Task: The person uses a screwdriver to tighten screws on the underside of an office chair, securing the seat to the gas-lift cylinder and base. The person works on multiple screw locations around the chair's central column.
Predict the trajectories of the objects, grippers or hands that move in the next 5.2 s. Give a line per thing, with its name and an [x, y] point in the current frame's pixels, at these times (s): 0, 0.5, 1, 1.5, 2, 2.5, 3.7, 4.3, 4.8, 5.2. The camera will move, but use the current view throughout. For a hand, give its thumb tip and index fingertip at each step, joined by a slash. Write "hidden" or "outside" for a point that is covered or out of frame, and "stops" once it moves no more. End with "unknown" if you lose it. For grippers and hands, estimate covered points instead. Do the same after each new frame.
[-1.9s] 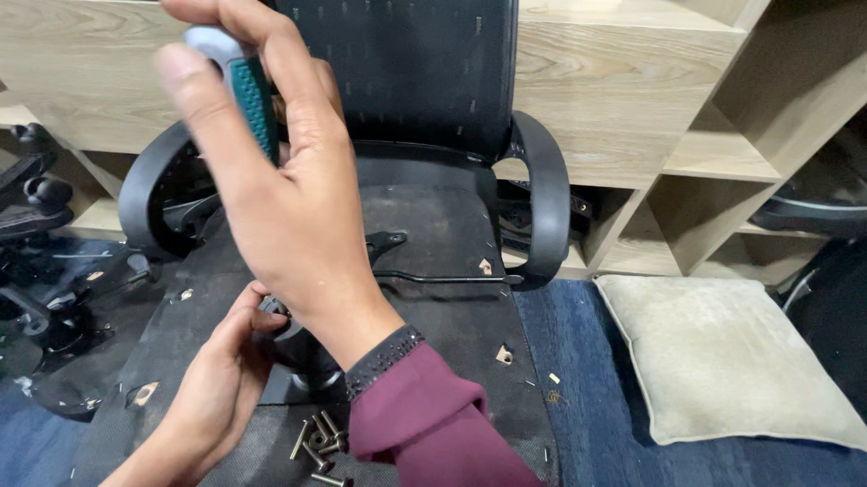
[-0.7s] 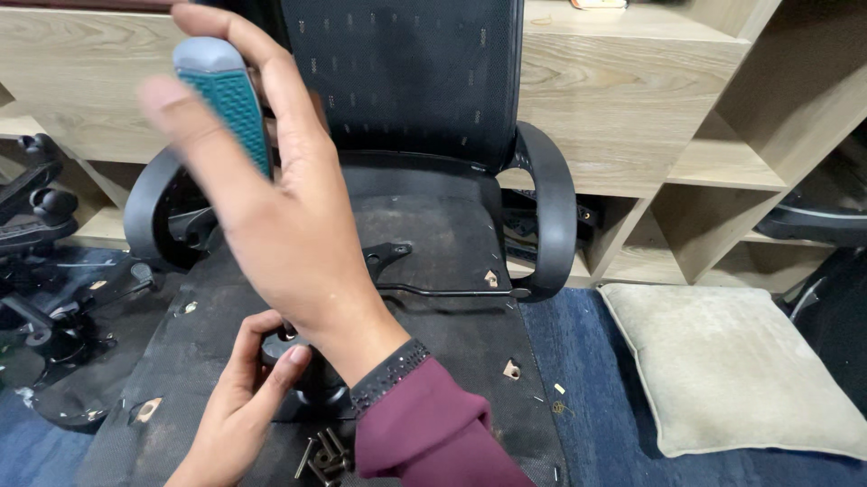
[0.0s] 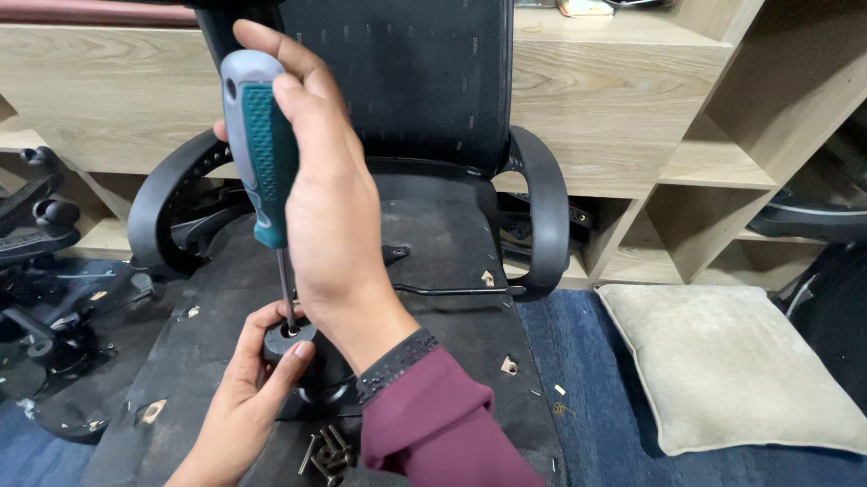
teal and grey screwdriver: [267, 183] [295, 143] [272, 143] [254, 142] [241, 147] [228, 157] [250, 128] [253, 118] [263, 128] [217, 152]
right hand: [277, 94]/[245, 56] [226, 93]/[264, 85] [223, 127]/[251, 56] [220, 120]/[249, 58] [177, 123]/[203, 41] [147, 148]/[161, 77] [172, 88]/[181, 101] [201, 68]/[197, 56] [190, 100]/[229, 80] [213, 96]/[206, 77]

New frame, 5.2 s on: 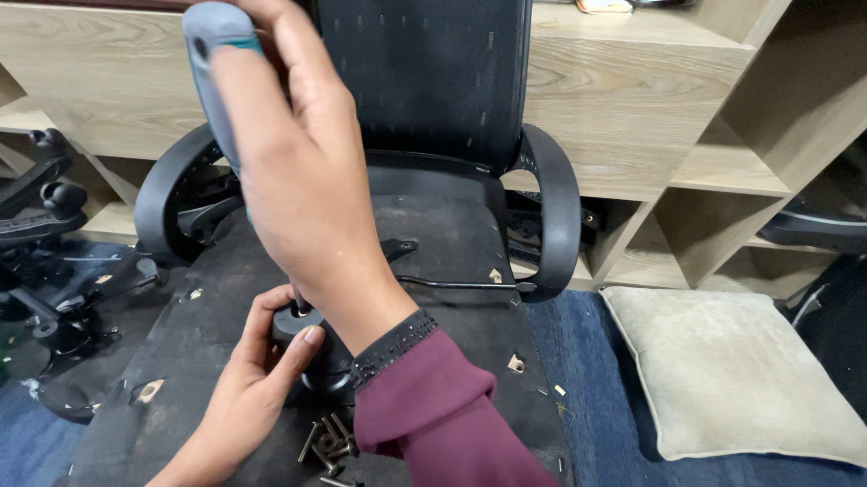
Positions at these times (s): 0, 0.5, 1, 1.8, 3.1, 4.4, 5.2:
teal and grey screwdriver: [226, 135] [242, 150] [250, 156] [250, 116] [282, 117] [269, 111] [289, 118]
right hand: [223, 76]/[216, 57] [222, 55]/[220, 30] [245, 55]/[231, 32] [191, 82]/[195, 24] [224, 78]/[264, 27] [188, 60]/[221, 29] [218, 77]/[239, 43]

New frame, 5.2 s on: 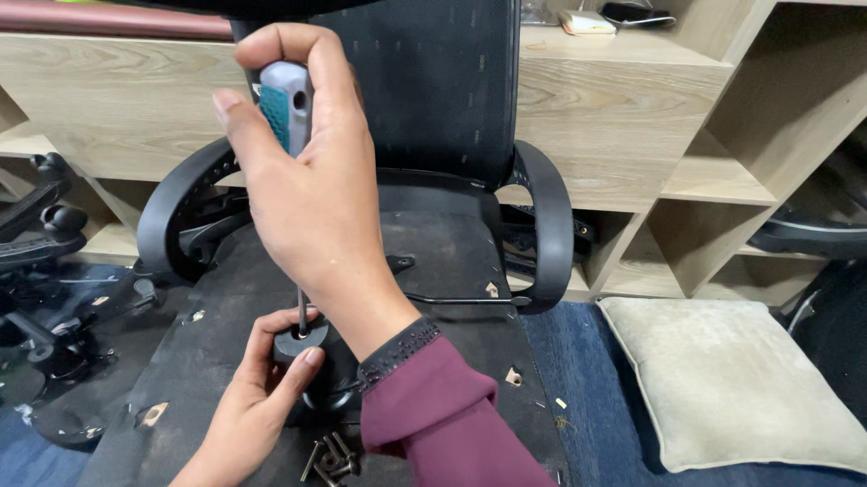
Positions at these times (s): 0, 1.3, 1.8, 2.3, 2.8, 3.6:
teal and grey screwdriver: [291, 138] [261, 186] [259, 192] [262, 201] [264, 201] [302, 168]
left hand: [316, 358]/[310, 319] [315, 358]/[308, 317] [322, 349]/[296, 297] [319, 358]/[301, 303] [340, 366]/[303, 307] [331, 390]/[304, 327]
right hand: [226, 102]/[246, 70] [243, 84]/[226, 41] [240, 112]/[231, 76] [244, 121]/[231, 81] [230, 129]/[237, 95] [230, 139]/[299, 107]

